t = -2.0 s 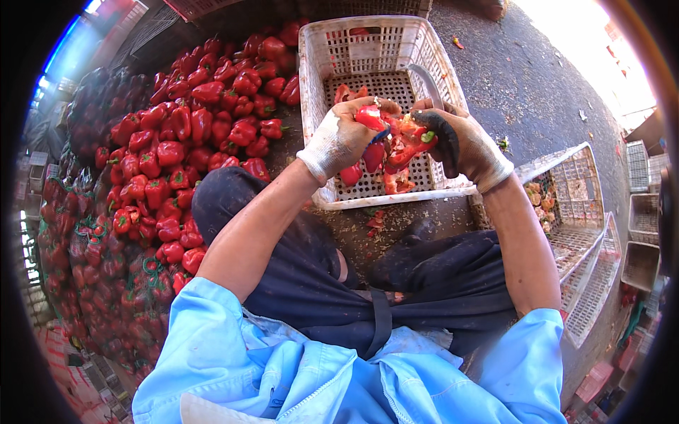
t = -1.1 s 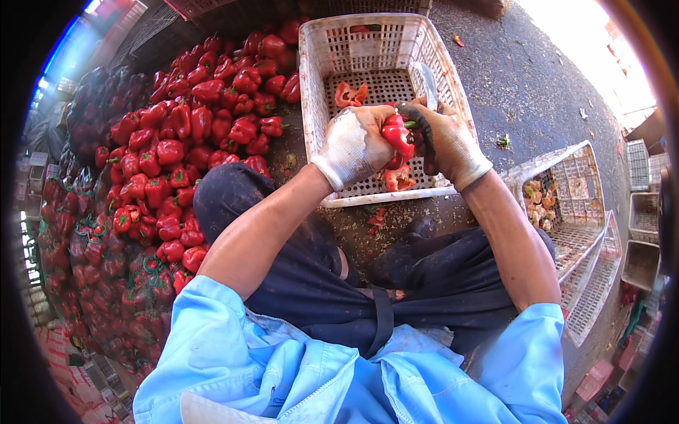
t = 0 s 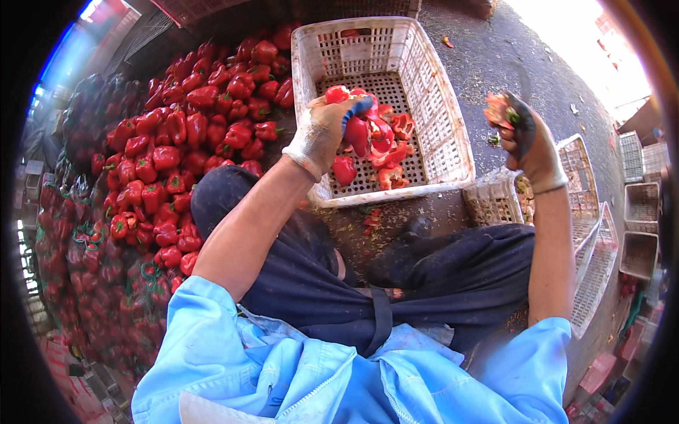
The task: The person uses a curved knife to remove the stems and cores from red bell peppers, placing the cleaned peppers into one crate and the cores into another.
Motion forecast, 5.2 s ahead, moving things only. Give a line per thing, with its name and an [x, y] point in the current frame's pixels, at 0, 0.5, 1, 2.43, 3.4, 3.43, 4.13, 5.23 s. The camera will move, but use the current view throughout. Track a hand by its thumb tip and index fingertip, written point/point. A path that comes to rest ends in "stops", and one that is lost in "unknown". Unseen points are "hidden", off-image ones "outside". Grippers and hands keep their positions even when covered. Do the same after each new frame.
curved knife: [524, 89] [557, 132] [410, 96] [433, 82] [451, 93] [452, 91] [452, 101] [468, 104]
red bell pepper: [356, 123] [358, 119] [358, 116] [391, 127] [403, 121] [403, 118] [408, 118] [421, 117]
left hand: [361, 98]/[368, 107] [357, 89]/[361, 99] [350, 85]/[359, 97] [395, 137]/[395, 116] [401, 123]/[394, 82] [400, 118]/[385, 76] [405, 118]/[409, 107] [428, 134]/[417, 95]
right hand: [502, 125]/[502, 102] [540, 141]/[536, 137] [374, 131]/[382, 114] [408, 115]/[403, 109] [433, 119]/[420, 113] [434, 116]/[423, 111] [422, 113]/[423, 117] [441, 109]/[439, 125]

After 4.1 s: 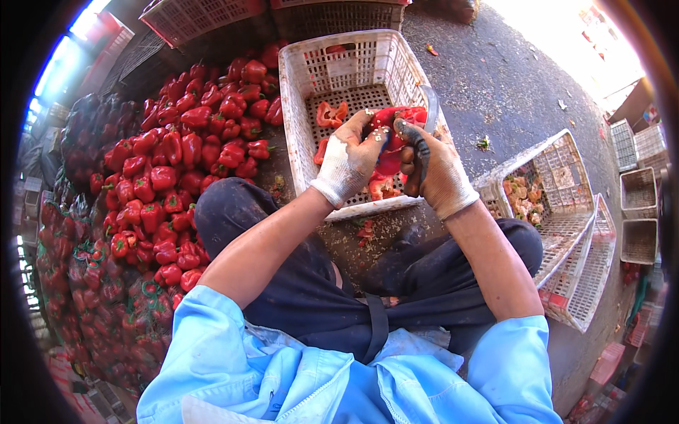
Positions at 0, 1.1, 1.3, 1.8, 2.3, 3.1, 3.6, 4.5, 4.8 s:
curved knife: [432, 109] [447, 111] [444, 111] [442, 111] [455, 115] [445, 117] [467, 127] [553, 168] [549, 174]
red bell pepper: [390, 129] [403, 128] [403, 128] [400, 129] [409, 149] [398, 148] [408, 143] [528, 162] [532, 177]
left hand: [387, 130]/[390, 119] [409, 144]/[397, 107] [413, 143]/[399, 110] [403, 137]/[402, 120] [412, 126]/[408, 114] [403, 119]/[399, 116] [413, 109]/[410, 105] [541, 140]/[538, 137] [546, 159]/[541, 155]
right hand: [403, 124]/[404, 128] [421, 118]/[420, 134] [417, 119]/[416, 135] [413, 127]/[412, 132] [433, 123]/[424, 123] [412, 152]/[410, 138] [445, 133]/[436, 129] [543, 188]/[539, 180] [539, 194]/[537, 186]

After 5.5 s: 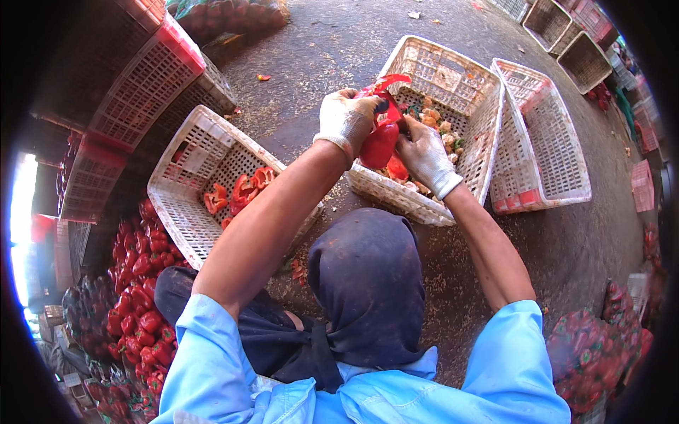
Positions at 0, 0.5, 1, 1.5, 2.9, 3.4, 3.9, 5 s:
curved knife: [397, 112] [432, 146] [377, 98] [204, 172] [307, 75] [212, 155] [184, 174] [371, 69]
red bell pepper: [381, 127] [365, 123] [212, 177] [181, 216] [231, 174] [179, 218] [175, 202] [382, 88]
left hand: [383, 98]/[376, 94] [362, 94]/[357, 94] [219, 135]/[220, 136] [177, 182]/[177, 182] [234, 130]/[233, 130] [174, 198]/[174, 195] [180, 169]/[184, 173] [378, 89]/[360, 85]
right hand: [393, 133]/[390, 129] [440, 160]/[437, 161] [381, 127]/[381, 130] [215, 187]/[218, 178] [295, 121]/[290, 99] [212, 189]/[218, 178] [196, 181]/[187, 164] [376, 102]/[380, 89]

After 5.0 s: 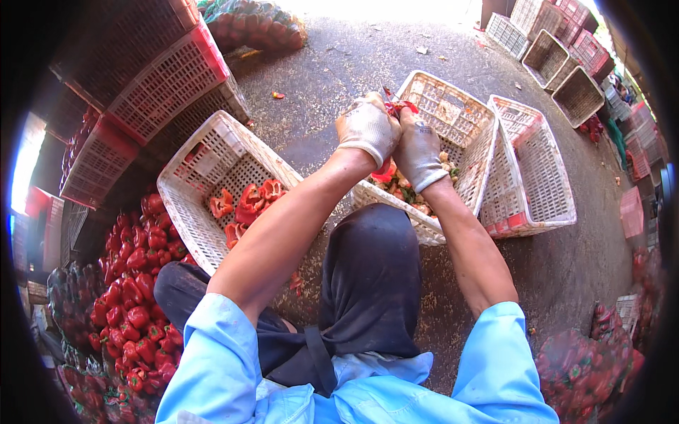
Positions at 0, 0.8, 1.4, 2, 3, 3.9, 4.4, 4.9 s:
curved knife: [388, 98] [404, 104] [415, 121] [433, 169] [302, 147] [247, 171] [204, 194] [202, 220]
red bell pepper: [396, 114] [404, 122] [397, 139] [233, 145] [210, 245] stops
red bell pepper: hidden hidden hidden hidden hidden [169, 331] [132, 263] [186, 234]
pepper core with stem: hidden hidden hidden hidden hidden [157, 334] [117, 267] [177, 233]
left hand: [391, 115]/[376, 111] [401, 116]/[386, 115] [397, 120]/[387, 116] [233, 112]/[225, 113] [183, 350]/[177, 353] [163, 330]/[161, 331] [127, 268]/[126, 258] [191, 239]/[176, 232]
right hand: [390, 126]/[394, 115] [404, 125]/[411, 123] [424, 136]/[428, 136] [433, 164]/[432, 168] [310, 162]/[314, 158] [252, 189]/[257, 186] [214, 220]/[212, 215] [217, 241]/[202, 217]

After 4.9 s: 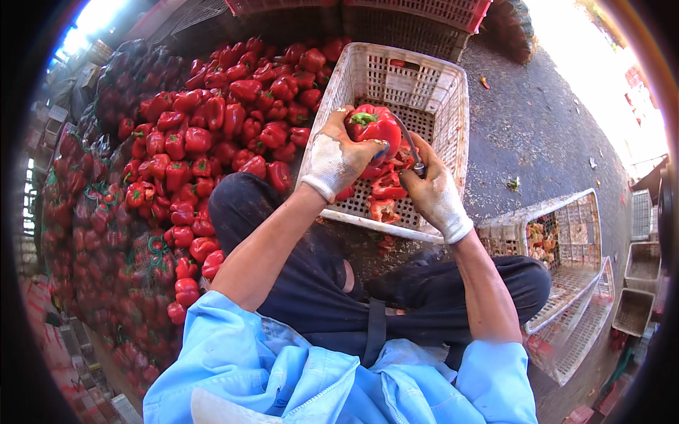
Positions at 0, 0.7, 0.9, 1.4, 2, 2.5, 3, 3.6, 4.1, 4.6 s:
curved knife: [406, 138] [382, 172] [406, 140] [391, 119] [415, 119] [433, 118] [435, 117] [387, 142] [403, 136] [403, 133]
red bell pepper: [375, 130] [338, 126] [339, 122] [365, 151] [382, 164] stops
pepper core with stem: [364, 119] [309, 120] [313, 112] [349, 135] [365, 144] [377, 153] [375, 148] [384, 165] [396, 155] [393, 144]
left hand: [381, 142]/[358, 116] [336, 122]/[337, 120] [332, 117]/[330, 110] [364, 154]/[363, 139] [371, 167]/[373, 149] [358, 156]/[374, 142] [359, 156]/[373, 138] [385, 186]/[377, 150] [386, 184]/[381, 142] [381, 179]/[385, 145]
right hand: [406, 171]/[407, 134] [388, 191]/[384, 167] [394, 162]/[392, 150] [377, 151]/[377, 128] [406, 157]/[396, 143] [425, 153]/[421, 151] [423, 142]/[421, 141] [373, 170]/[377, 158] [385, 156]/[384, 162] [390, 150]/[388, 163]

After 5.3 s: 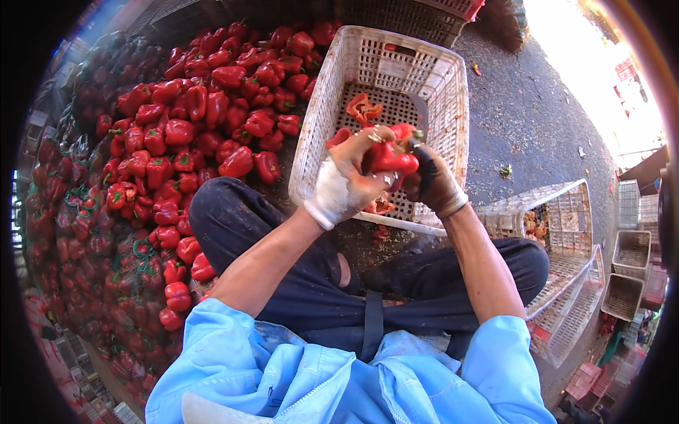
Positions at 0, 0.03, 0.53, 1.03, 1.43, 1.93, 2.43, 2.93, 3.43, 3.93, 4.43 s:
curved knife: [422, 119] [426, 117] [421, 112] [442, 105] [537, 136] [601, 211] [451, 137] [475, 92] [355, 158] [381, 223] [402, 215]
red bell pepper: [392, 154] [392, 152] [387, 149] [380, 151] [373, 146] [380, 144] [383, 140] [402, 140] [344, 142] stops
pepper core with stem: [415, 136] [418, 134] [419, 140] [431, 141] [514, 161] hidden hidden hidden hidden hidden hidden
red bell pepper: [237, 163] [237, 163] [237, 163] [237, 163] [237, 163] [237, 163] [237, 163] [237, 163] [237, 163] [237, 163] [231, 148]
white plastic crate: [385, 127] [385, 127] [385, 127] [385, 127] [385, 127] [385, 127] [385, 127] [385, 127] [385, 127] [393, 123] [400, 119]
left hand: [387, 173]/[393, 137] [387, 173]/[392, 136] [383, 167]/[384, 137] [381, 166]/[380, 137] [365, 131]/[371, 125] [371, 118]/[390, 118] [365, 120]/[377, 128] [380, 161]/[360, 130] [242, 155]/[235, 135] [253, 163]/[250, 150] [234, 141]/[228, 134]
right hand: [402, 137]/[396, 158] [404, 137]/[397, 157] [408, 164]/[402, 148] [438, 140]/[419, 139] [516, 157]/[504, 150] [586, 219]/[592, 222] [453, 131]/[432, 142] [464, 121]/[473, 120] [352, 188]/[358, 177] [402, 230]/[397, 215] [411, 227]/[406, 207]

